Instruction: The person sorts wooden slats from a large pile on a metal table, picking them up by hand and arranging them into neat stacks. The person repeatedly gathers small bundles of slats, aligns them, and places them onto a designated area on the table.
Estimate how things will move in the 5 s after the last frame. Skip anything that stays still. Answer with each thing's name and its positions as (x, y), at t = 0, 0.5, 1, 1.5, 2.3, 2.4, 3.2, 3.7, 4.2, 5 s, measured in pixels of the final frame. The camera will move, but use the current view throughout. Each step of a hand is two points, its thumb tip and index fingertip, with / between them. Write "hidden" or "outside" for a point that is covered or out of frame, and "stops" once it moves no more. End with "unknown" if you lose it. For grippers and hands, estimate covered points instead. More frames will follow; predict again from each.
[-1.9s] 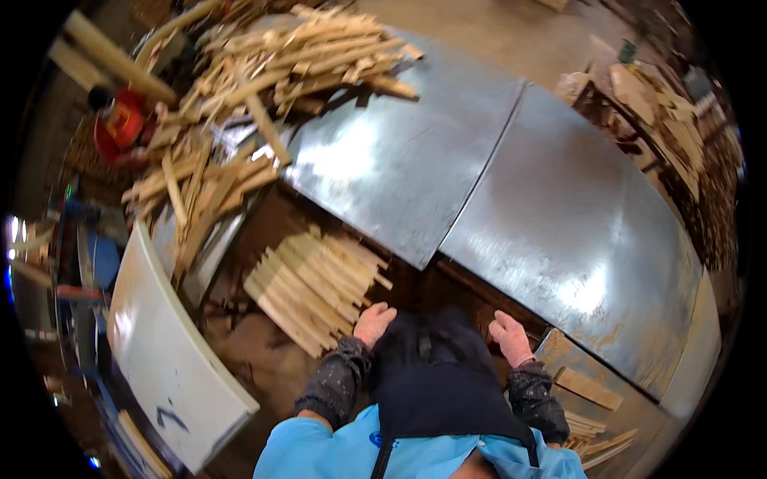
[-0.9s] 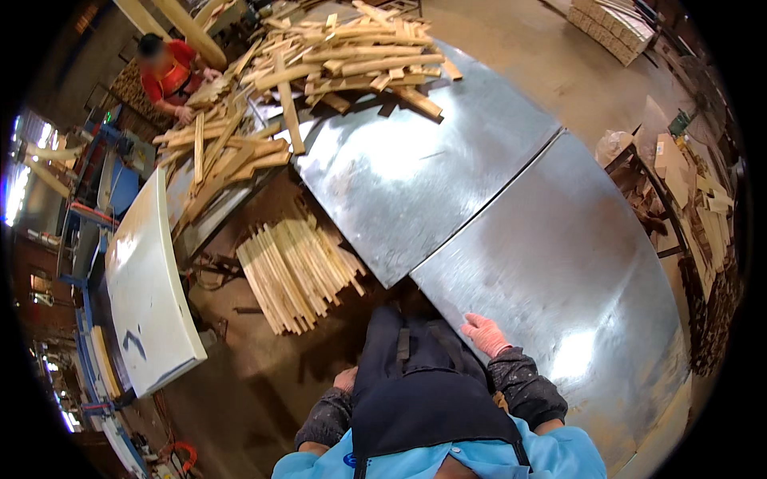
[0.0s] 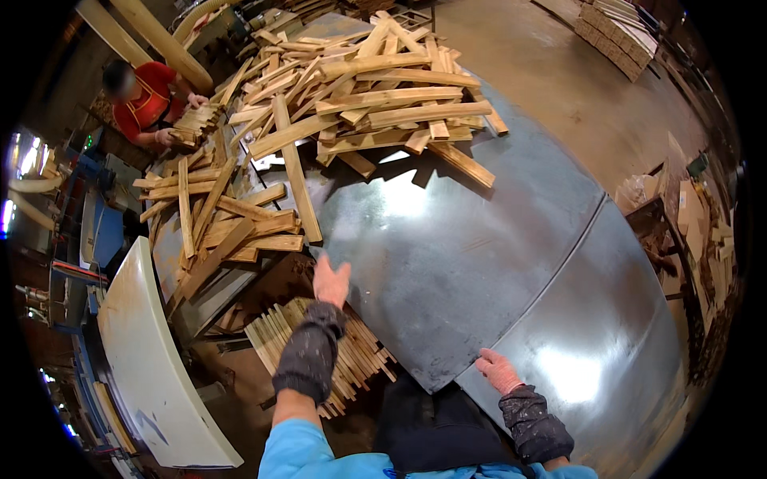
wooden slat: (295, 170) (295, 173) (401, 261) (404, 271) (428, 292) stops
knotty wooden slat: (458, 160) (458, 160) (456, 157) (458, 223) (525, 318) (525, 324) (519, 325) (520, 333) (540, 336) (541, 330)
left hand: (346, 266)/(327, 256) (311, 204)/(299, 202) (420, 319)/(396, 308) (419, 319)/(395, 309) (503, 344)/(500, 336) (515, 346)/(512, 335) (516, 355)/(517, 338) (517, 351)/(514, 344) (535, 351)/(534, 337) (533, 358)/(527, 359)
right hand: (476, 363)/(480, 354) (467, 326)/(473, 316) (477, 193)/(494, 165) (471, 293)/(485, 281) (496, 393)/(513, 378) (494, 402)/(514, 384) (507, 411)/(527, 390) (509, 412)/(520, 392) (533, 410)/(523, 400) (536, 402)/(520, 393)

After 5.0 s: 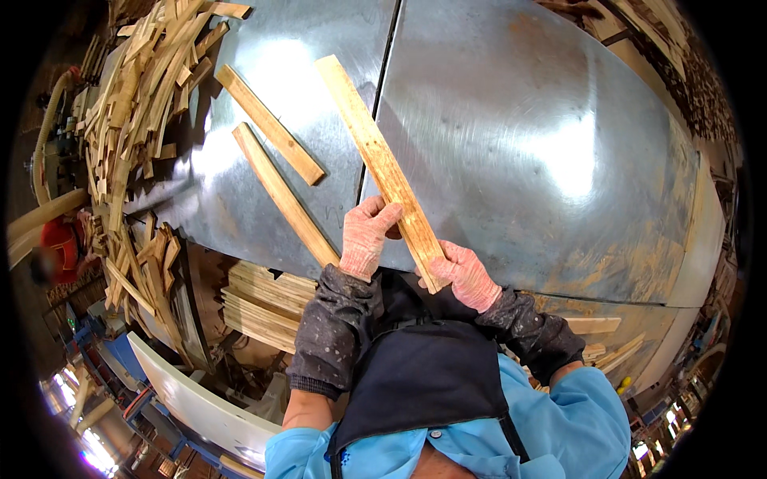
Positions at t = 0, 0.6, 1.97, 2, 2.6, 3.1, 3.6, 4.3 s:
knotty wooden slat: (381, 168) (393, 178) (579, 362) (571, 370) (566, 351) hidden hidden hidden
wooden slat: (270, 125) (270, 125) (270, 125) (270, 125) (270, 125) (270, 125) (311, 113) (331, 171)
left hand: (399, 204)/(401, 206) (415, 217)/(410, 207) (451, 295)/(449, 290) (452, 296)/(450, 294) (438, 295)/(430, 282) (359, 244)/(320, 229) (319, 259)/(306, 231) (334, 243)/(320, 217)
right hand: (433, 259)/(419, 251) (445, 259)/(421, 259) (561, 369)/(562, 371) (559, 370)/(561, 373) (581, 342)/(590, 342) (400, 244)/(409, 220) (316, 192)/(316, 165) (350, 236)/(341, 216)

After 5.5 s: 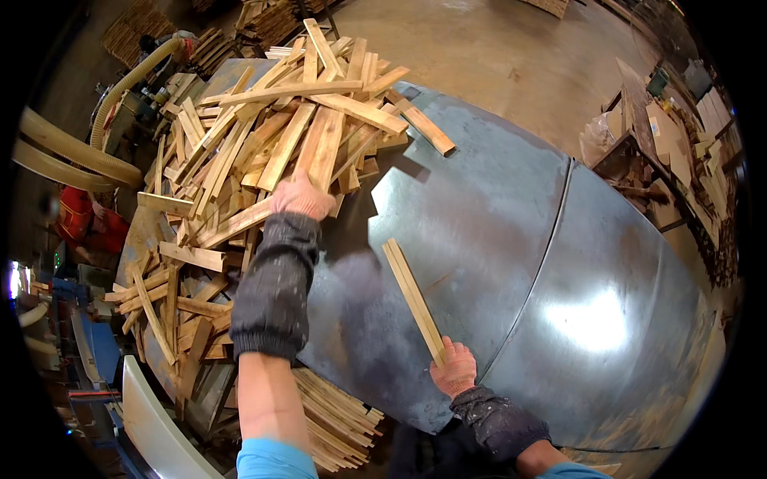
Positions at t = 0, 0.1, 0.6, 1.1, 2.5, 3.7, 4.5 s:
bundle of wooden slats: hidden hidden (451, 332) (454, 337) (453, 352) (442, 349) (451, 374)
wooden slat: (316, 150) (326, 170) (418, 332) (413, 336) (430, 344) (418, 364) (425, 369)
left hand: (329, 202)/(301, 178) (336, 237)/(306, 206) (435, 414)/(437, 392) (445, 399)/(444, 385) (446, 397)/(424, 377) (424, 398)/(423, 385) (422, 421)/(416, 408)
right hand: (435, 363)/(446, 338) (433, 362)/(445, 336) (460, 373)/(469, 349) (460, 379)/(470, 360) (450, 392)/(458, 382) (444, 388)/(463, 367) (459, 394)/(467, 377)

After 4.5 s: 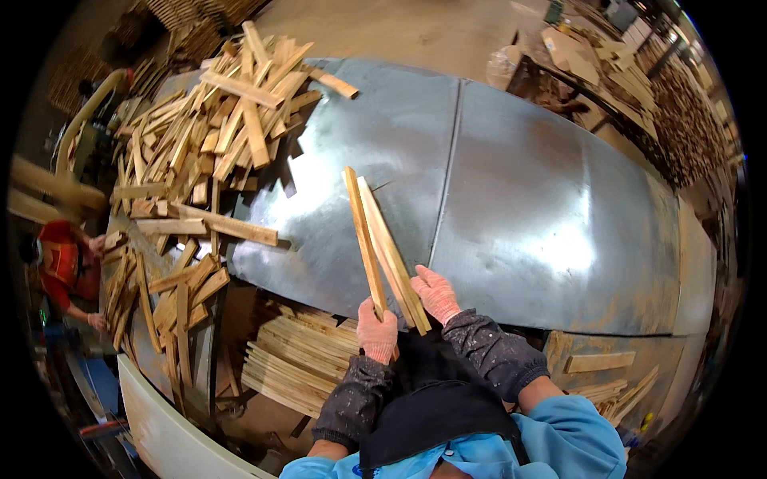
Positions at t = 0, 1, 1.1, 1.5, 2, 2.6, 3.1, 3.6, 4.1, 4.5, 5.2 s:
bundle of wooden slats: (393, 254) (392, 263) (392, 263) (392, 263) (392, 263) (392, 263) (392, 263) (392, 263) (392, 263) (392, 263) (374, 251)
wooden slat: (366, 249) (580, 342) (583, 349) (582, 359) (575, 367) (593, 372) (585, 416) (579, 421) hidden hidden hidden
left hand: (385, 311)/(375, 300) (498, 369)/(514, 345) (499, 369)/(517, 347) (495, 368)/(516, 351) (491, 368)/(508, 352) (551, 386)/(558, 370) (549, 430)/(554, 420) (551, 406)/(546, 401) (511, 338)/(507, 341) (439, 343)/(433, 332) (276, 247)/(259, 257)
right hand: (413, 280)/(418, 269) (615, 340)/(608, 331) (617, 346)/(609, 341) (613, 360)/(604, 356) (606, 372)/(594, 366) (562, 401)/(560, 391) (508, 429)/(504, 422) (517, 408)/(512, 399) (536, 380)/(532, 370) (505, 357)/(502, 344) (385, 300)/(394, 262)

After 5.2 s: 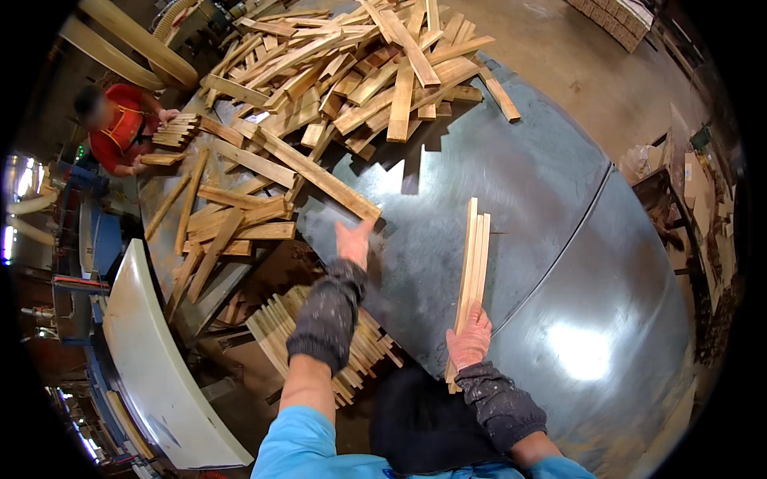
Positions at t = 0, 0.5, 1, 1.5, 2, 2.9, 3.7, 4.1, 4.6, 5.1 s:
bundle of wooden slats: (472, 285) (476, 283) (488, 287) (487, 280) (494, 277) (484, 259) (482, 259) (480, 255) (486, 254) (487, 264)
wooden slat: (319, 176) (357, 236) (451, 308) (346, 341) (301, 338) hidden hidden hidden hidden hidden
small bunch of wooden slats: hidden hidden hidden hidden hidden (400, 91) (448, 73) (430, 61) (436, 109) (444, 282)
left hand: (369, 222)/(342, 220) (394, 292)/(382, 271) (456, 367)/(452, 335) (389, 377)/(385, 373) (337, 374)/(324, 374) (400, 108)/(383, 94) (430, 70)/(427, 56) (393, 90)/(392, 76) (422, 150)/(412, 121) (448, 334)/(444, 312)
right hand: (449, 331)/(479, 301) (459, 327)/(486, 295) (478, 321)/(497, 284) (481, 318)/(500, 283) (494, 323)/(511, 289) (480, 323)/(495, 298) (479, 324)/(492, 305) (480, 321)/(491, 302) (478, 320)/(491, 298) (473, 316)/(492, 288)

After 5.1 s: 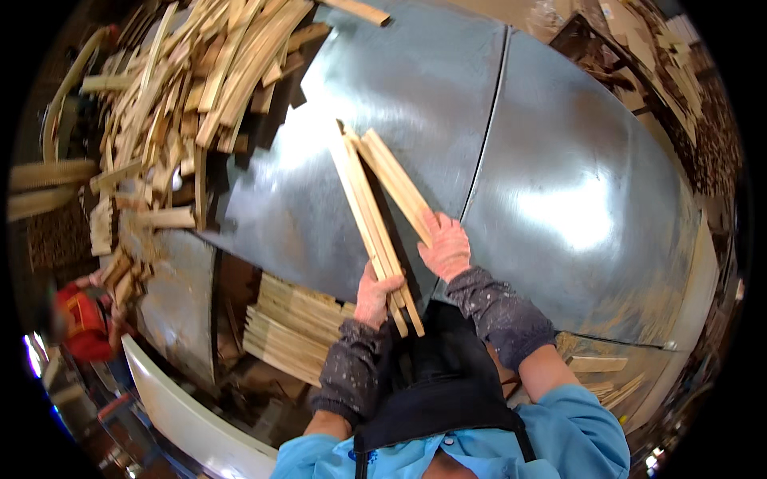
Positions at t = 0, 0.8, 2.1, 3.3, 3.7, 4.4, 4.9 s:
bundle of wooden slats: (401, 192) (393, 229) (381, 211) (398, 230) (396, 226) (384, 220) (377, 212)
wooden slat: hidden hidden (260, 63) (362, 231) (371, 228) hidden hidden
wooden slat: hidden hidden hidden (227, 54) (227, 54) (230, 35) (252, 48)
left hand: (400, 277)/(390, 256) (413, 268)/(397, 277) (248, 134)/(231, 117) (400, 307)/(389, 303) (408, 314)/(395, 296) (242, 85)/(222, 66) (266, 61)/(241, 50)
right hand: (423, 245)/(428, 209) (402, 242)/(417, 207) (377, 249)/(389, 210) (434, 252)/(442, 218) (429, 241)/(435, 220) (388, 220)/(410, 190) (387, 227)/(408, 198)

